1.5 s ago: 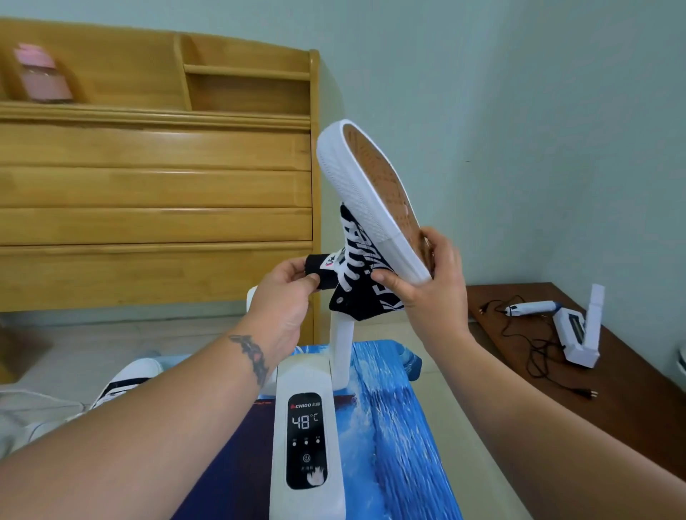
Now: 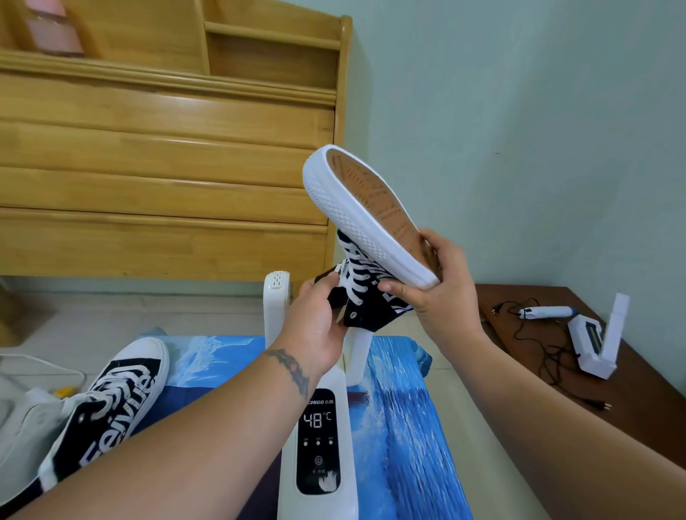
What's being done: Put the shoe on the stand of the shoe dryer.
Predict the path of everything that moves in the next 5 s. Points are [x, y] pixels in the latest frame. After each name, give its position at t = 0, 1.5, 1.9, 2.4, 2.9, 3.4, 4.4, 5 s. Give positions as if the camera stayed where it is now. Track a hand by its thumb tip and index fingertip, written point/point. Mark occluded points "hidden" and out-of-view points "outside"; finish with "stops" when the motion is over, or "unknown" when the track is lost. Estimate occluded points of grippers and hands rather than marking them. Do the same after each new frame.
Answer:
black high-top Feiyue sneaker: [373, 244] [368, 291] [368, 285] [392, 299] stops
black high-top Feiyue sneaker: [94, 420] [94, 420] [94, 420] [94, 420] [90, 444] [145, 337] [298, 276] [290, 274]
left hand: [339, 275]/[346, 273] [320, 321]/[332, 332] [297, 346]/[304, 346] [68, 375]/[81, 341] [45, 409]/[60, 434] [6, 377]/[33, 421] [171, 429]/[171, 386] [180, 424]/[202, 369]
right hand: [377, 282]/[415, 230] [367, 317]/[405, 267] [343, 335]/[362, 300] [116, 422]/[126, 394] [39, 467]/[63, 458] [169, 362]/[146, 398] [321, 325]/[251, 314] [260, 364]/[240, 324]

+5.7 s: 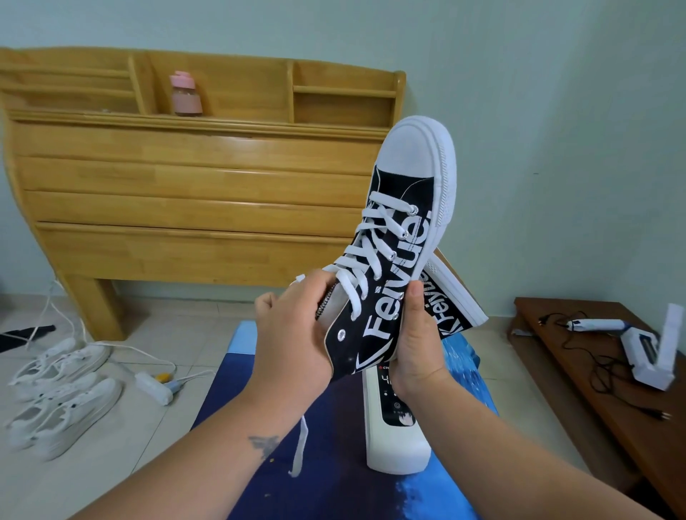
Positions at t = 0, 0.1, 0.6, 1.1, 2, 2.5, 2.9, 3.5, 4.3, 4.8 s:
black high-top Feiyue sneaker: [388, 252] [386, 252] [370, 259] [368, 257] [360, 270] [378, 262] [382, 256] [411, 240] [391, 245] [433, 243]
left hand: [338, 321]/[350, 292] [335, 323]/[345, 294] [287, 310]/[317, 302] [310, 283]/[338, 264] [279, 249]/[304, 253] [300, 280]/[293, 282] [326, 306]/[327, 310] [341, 382]/[303, 345] [409, 353]/[406, 301] [338, 308]/[312, 306]
right hand: [402, 283]/[365, 283] [400, 283]/[364, 285] [395, 277]/[363, 286] [400, 270]/[355, 280] [402, 272]/[358, 285] [419, 266]/[372, 274] [420, 263]/[372, 270] [446, 258]/[394, 257] [424, 273]/[371, 270] [462, 266]/[410, 256]

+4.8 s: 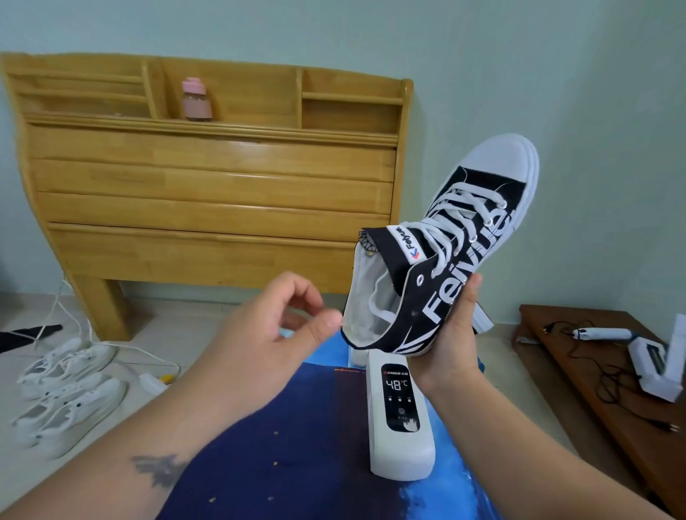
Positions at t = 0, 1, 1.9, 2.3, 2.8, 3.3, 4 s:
black high-top Feiyue sneaker: [439, 249] [393, 277] [280, 314] [285, 311] [290, 300] [314, 245] [356, 229]
left hand: [347, 312]/[321, 310] [297, 257]/[329, 285] [239, 285]/[280, 293] [264, 290]/[302, 303] [277, 286]/[282, 288] [319, 245]/[292, 231] [368, 241]/[341, 205]
right hand: [469, 272]/[417, 261] [409, 285]/[350, 299] [380, 268]/[366, 297] [301, 352]/[297, 326] [345, 290]/[350, 322] [358, 253]/[355, 257] [381, 268]/[375, 267]

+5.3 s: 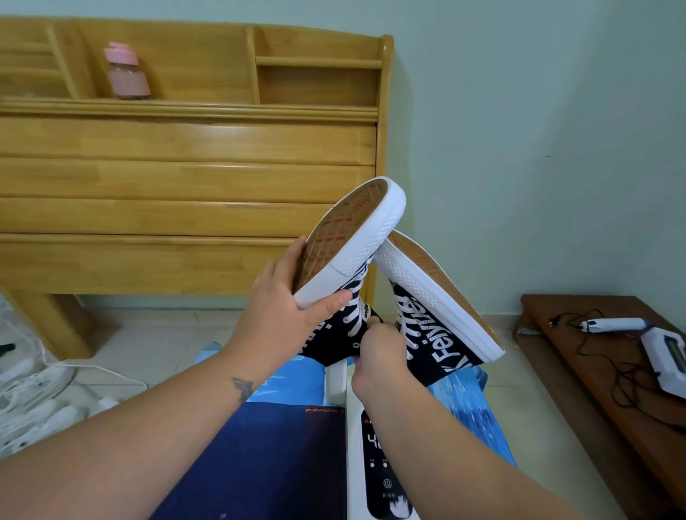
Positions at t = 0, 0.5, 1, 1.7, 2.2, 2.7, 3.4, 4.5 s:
black high-top Feiyue sneaker: [341, 268] [342, 274] [340, 276] [344, 287] [344, 304] [343, 310] [340, 313] [331, 321]
left hand: [348, 294]/[303, 236] [360, 294]/[309, 226] [357, 280]/[321, 233] [349, 283]/[323, 242] [342, 309]/[318, 272] [343, 319]/[315, 280] [339, 323]/[317, 284] [366, 478]/[351, 429]
right hand: [366, 328]/[360, 329] [396, 330]/[401, 305] [400, 301]/[430, 257] [411, 297]/[439, 261] [417, 299]/[445, 265] [418, 304]/[446, 271] [413, 308]/[443, 274] [386, 477]/[400, 436]

